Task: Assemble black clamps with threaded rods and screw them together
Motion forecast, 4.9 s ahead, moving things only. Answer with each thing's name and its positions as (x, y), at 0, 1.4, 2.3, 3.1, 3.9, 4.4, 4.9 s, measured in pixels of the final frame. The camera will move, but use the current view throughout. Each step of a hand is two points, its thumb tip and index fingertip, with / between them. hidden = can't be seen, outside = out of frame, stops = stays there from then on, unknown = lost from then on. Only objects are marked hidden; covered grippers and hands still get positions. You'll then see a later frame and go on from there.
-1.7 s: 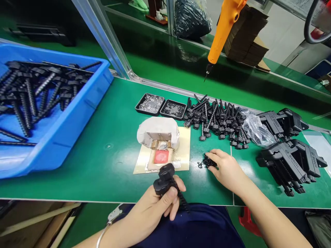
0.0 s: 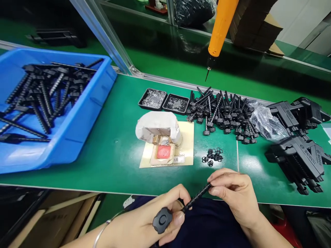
black threaded rod with knob: (194, 199) (220, 197) (232, 219) (208, 219) (197, 235) (196, 214) (215, 151)
black threaded rod with knob: (162, 222) (161, 194) (160, 186) (155, 202) (154, 228) (159, 215) (170, 178)
small black O-ring: (210, 184) (226, 195) (202, 197) (195, 196) hidden hidden hidden
left hand: (185, 214)/(179, 218) (190, 217)/(200, 198) (196, 194)/(195, 185) (191, 197)/(196, 189) (186, 213)/(202, 206) (186, 204)/(203, 197) (183, 178)/(192, 174)
right hand: (206, 190)/(210, 186) (217, 208)/(219, 192) (206, 200)/(197, 197) (207, 199)/(192, 200) (197, 216)/(192, 201) (196, 202)/(189, 191) (201, 164)/(199, 160)

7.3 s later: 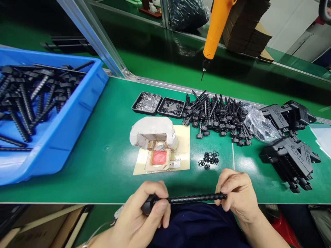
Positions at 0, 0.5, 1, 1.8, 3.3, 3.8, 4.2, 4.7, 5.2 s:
black threaded rod with knob: (184, 200) (194, 201) (229, 225) (195, 233) (228, 129) (234, 127) hidden hidden hidden
black threaded rod with knob: (14, 149) (14, 149) (14, 149) (14, 149) hidden hidden hidden (195, 195) (194, 203)
small black O-ring: (221, 196) (211, 200) (194, 209) hidden hidden hidden hidden hidden hidden
small black O-ring: hidden hidden hidden hidden hidden hidden (217, 154) (213, 181) (200, 201)
left hand: (160, 197)/(164, 201) (174, 195)/(179, 197) (184, 210)/(195, 195) (185, 215)/(194, 207) unknown
right hand: (223, 213)/(227, 193) (198, 225)/(203, 201) (193, 216)/(190, 210) (180, 235)/(188, 205) (222, 145)/(223, 146) (234, 127)/(232, 128) (220, 153)/(217, 154) (210, 188)/(212, 181) (193, 225)/(195, 197)

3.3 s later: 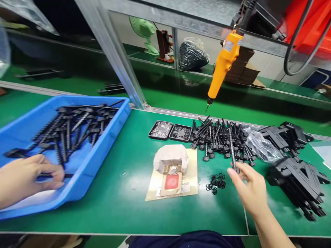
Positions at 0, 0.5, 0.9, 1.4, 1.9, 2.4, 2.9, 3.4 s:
black threaded rod with knob: hidden hidden hidden (207, 221) (207, 228) (223, 214) (215, 241) outside
small black O-ring: hidden hidden (224, 176) (223, 204) (213, 225) (218, 215) (204, 217) hidden
right hand: (229, 167)/(229, 168) (237, 149)/(235, 149) (227, 175)/(224, 176) (221, 212)/(222, 205) outside/(208, 221) (212, 232)/(214, 217) (213, 223)/(200, 219) (195, 247)/(203, 216)

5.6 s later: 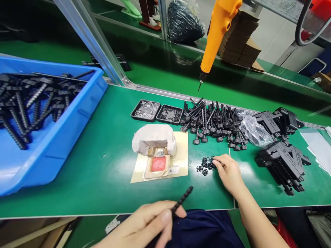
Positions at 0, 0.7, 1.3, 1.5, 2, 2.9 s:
black threaded rod with knob: (176, 207) (183, 194) (194, 198) (190, 198) (189, 203) (207, 201)
small black O-ring: (212, 160) (216, 165) (209, 187) (206, 188) (206, 199) (193, 207)
left hand: (175, 209)/(187, 215) (182, 195)/(187, 202) (193, 204)/(186, 231) (191, 205)/(179, 235) (190, 212)/(173, 239) (189, 212)/(190, 197)
right hand: (215, 160)/(211, 161) (218, 165)/(216, 167) (213, 187)/(207, 186) (209, 191)/(204, 191) (206, 204)/(203, 199) (194, 216)/(196, 202)

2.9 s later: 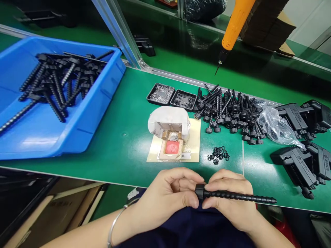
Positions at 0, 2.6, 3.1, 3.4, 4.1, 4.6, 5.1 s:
black threaded rod with knob: hidden hidden hidden hidden (199, 180) (204, 185) (203, 189)
small black O-ring: hidden hidden hidden (226, 154) (225, 158) (223, 176) (225, 180)
right hand: (205, 201)/(208, 189) (261, 118)/(259, 123) (261, 116)/(260, 117) (230, 154)/(226, 153) (227, 159)/(224, 159) (220, 181)/(224, 176) (220, 186)/(224, 176)

